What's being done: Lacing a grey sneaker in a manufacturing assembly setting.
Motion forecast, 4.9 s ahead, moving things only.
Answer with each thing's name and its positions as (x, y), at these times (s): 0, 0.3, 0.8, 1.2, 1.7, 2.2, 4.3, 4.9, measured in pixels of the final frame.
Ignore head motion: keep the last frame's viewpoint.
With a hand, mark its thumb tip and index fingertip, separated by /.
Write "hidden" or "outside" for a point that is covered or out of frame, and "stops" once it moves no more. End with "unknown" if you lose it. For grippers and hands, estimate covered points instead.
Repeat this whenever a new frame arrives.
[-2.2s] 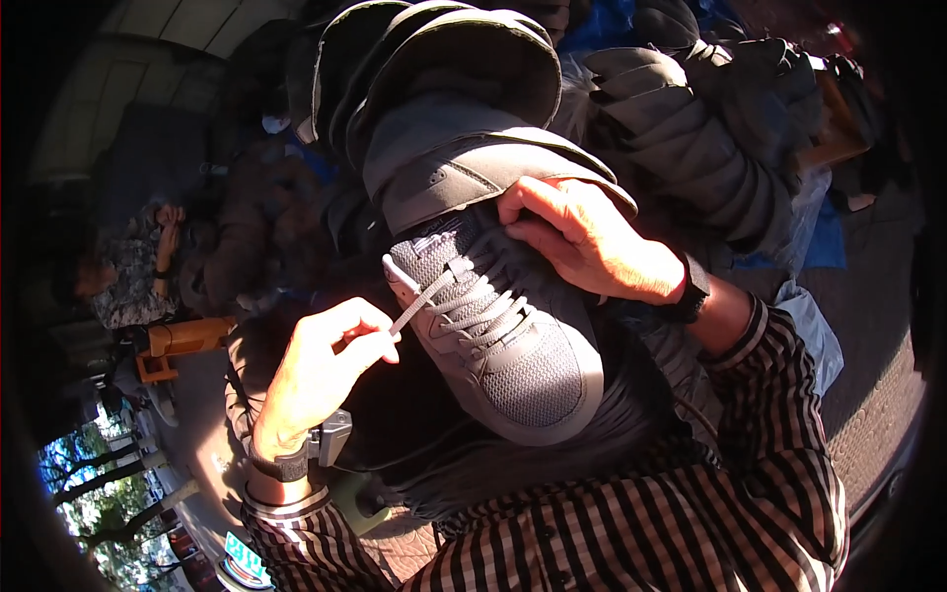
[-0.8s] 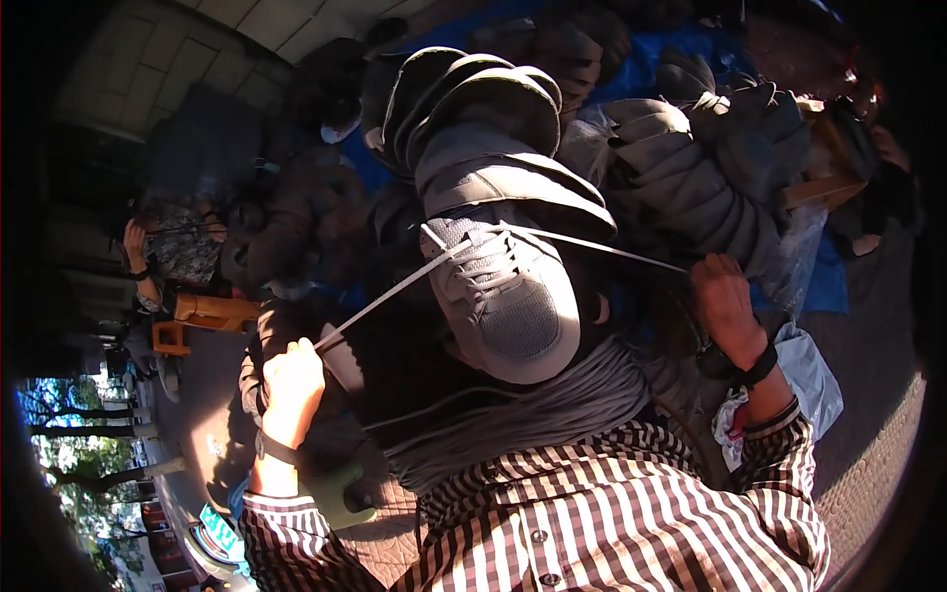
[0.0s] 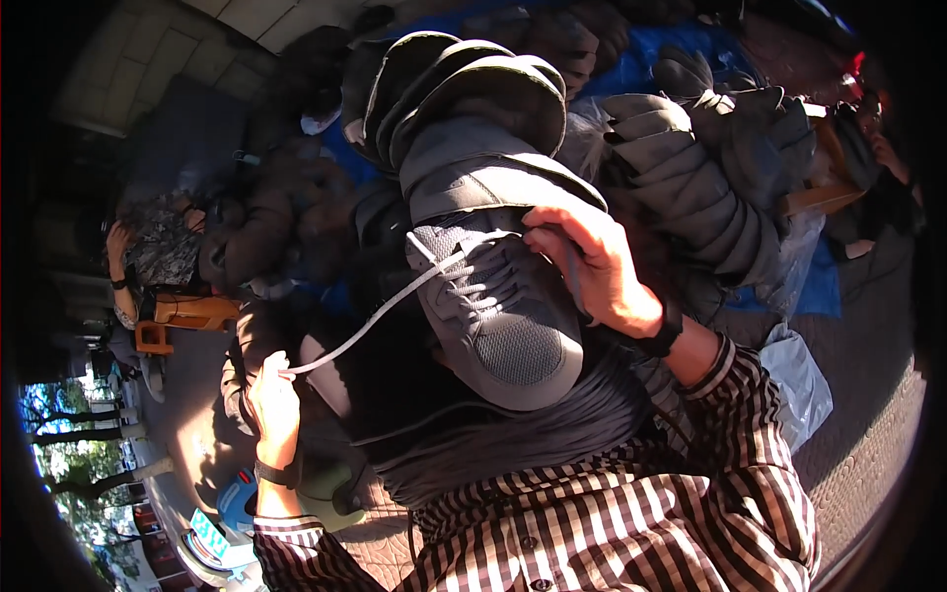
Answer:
grey sneaker upper: (500, 314) (493, 316) (489, 328) (487, 333) (485, 332) (490, 330) (497, 315) (490, 327)
grey shoelace: (471, 269) (469, 281) (465, 291) (462, 308) (462, 306) (461, 307) (472, 288) (463, 291)
left hand: (278, 372)/(281, 352) (277, 364)/(278, 351) (375, 296)/(379, 285) (394, 316)/(396, 304) (385, 307)/(386, 299) (390, 306)/(390, 295) (421, 266)/(422, 242) (400, 302)/(395, 282)
right hand: (546, 231)/(536, 225) (530, 239)/(520, 227) (520, 252)/(511, 243) (524, 274)/(518, 260) (521, 244)/(519, 233) (518, 247)/(510, 235) (536, 228)/(487, 205) (519, 245)/(497, 231)

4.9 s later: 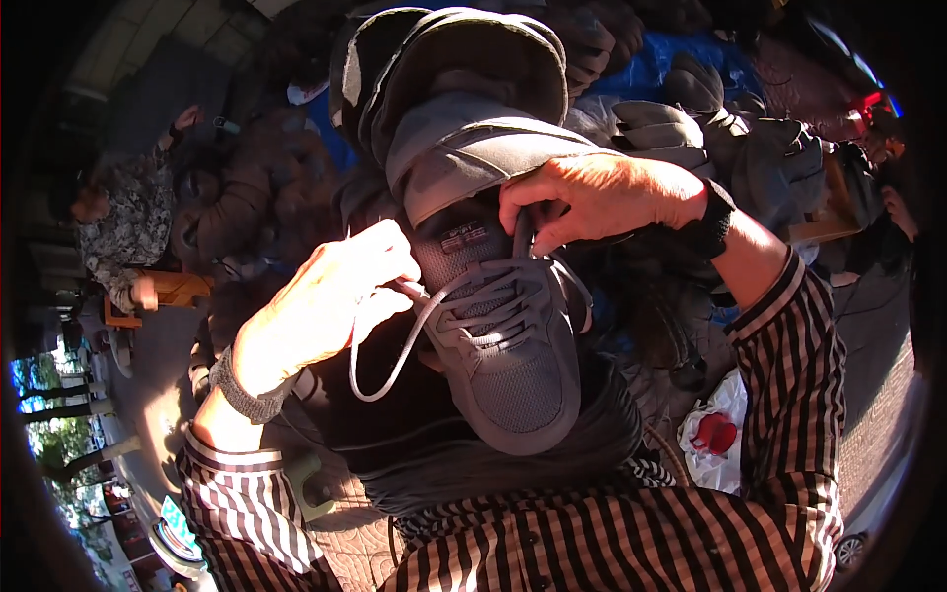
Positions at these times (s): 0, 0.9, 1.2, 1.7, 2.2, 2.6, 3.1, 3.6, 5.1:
grey sneaker upper: (503, 337) (511, 326) (493, 330) (500, 331) (504, 343) (528, 311) (507, 352) (520, 344) (516, 351)
grey shoelace: (476, 296) (485, 290) (465, 300) (474, 303) (484, 314) (500, 282) (477, 296) (506, 266) (483, 299)
left hand: (407, 303)/(402, 280) (413, 264)/(432, 255) (418, 289)/(420, 282) (422, 286)/(418, 273) (446, 246)/(454, 253) (441, 260)/(449, 263) (408, 245)/(420, 244) (474, 175)/(496, 196) (449, 219)/(452, 212)
right hand: (539, 252)/(516, 233) (537, 228)/(530, 229) (480, 228)/(486, 229) (492, 235)/(493, 223) (489, 273)/(487, 263) (460, 380)/(448, 369) (505, 242)/(500, 256) (507, 192)/(511, 193) (479, 252)/(471, 274)

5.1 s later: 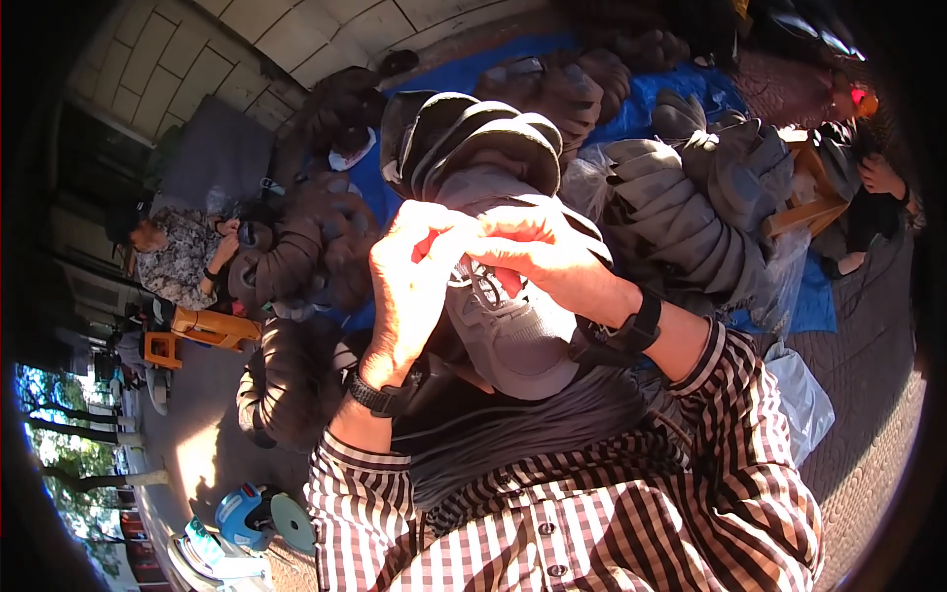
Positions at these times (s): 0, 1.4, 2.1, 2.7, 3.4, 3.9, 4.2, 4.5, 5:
grey sneaker upper: (513, 323) (557, 334) (533, 323) (510, 313) (512, 321) (521, 312) stops
grey shoelace: (485, 284) (386, 271) (333, 353) (474, 264) (485, 264) (477, 264) (472, 266) (472, 265) (477, 283)
left hand: (458, 231)/(460, 227) (530, 334)/(537, 304) (542, 334)/(544, 313) (450, 288)/(452, 270) (463, 289)/(470, 278) (456, 276)/(451, 273) (458, 281)/(453, 277) (456, 282)/(454, 278) (448, 273)/(451, 253)
right hand: (477, 247)/(475, 265) (428, 288)/(437, 274) (327, 343)/(326, 340) (379, 184)/(407, 192) (442, 182)/(473, 201) (455, 176)/(462, 202) (447, 189)/(454, 214) (447, 197)/(455, 223) (414, 240)/(439, 258)

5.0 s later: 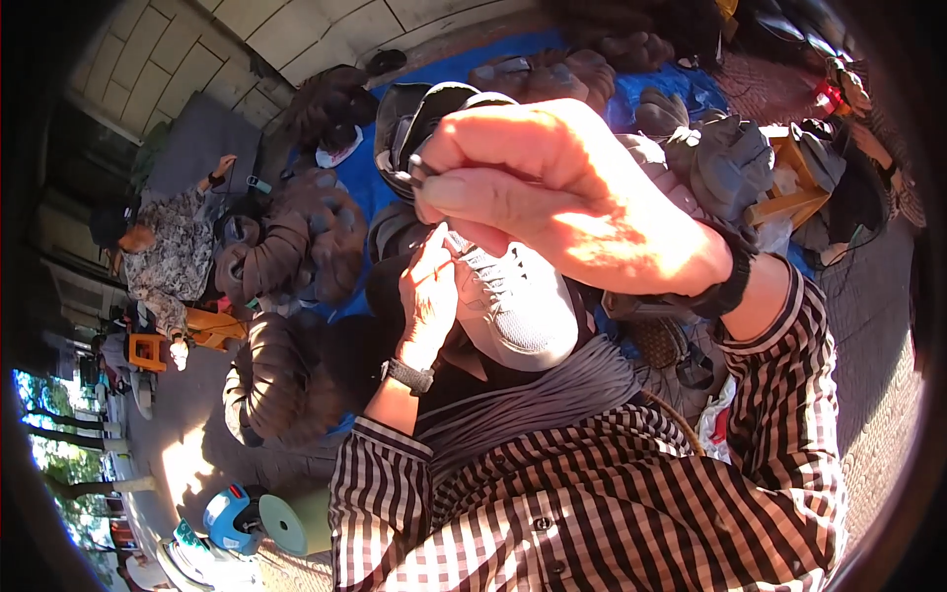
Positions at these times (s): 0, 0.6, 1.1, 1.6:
grey sneaker upper: (515, 299) (504, 319) (533, 362) (529, 316)
grey shoelace: (476, 263) (470, 309) (473, 265) (476, 225)
left hand: (442, 261)/(445, 241) (440, 287)/(433, 268) (529, 309)/(534, 294) (537, 304)/(539, 272)
right hand: (437, 198)/(457, 218) (365, 282)/(344, 249) (363, 316)/(356, 297) outside

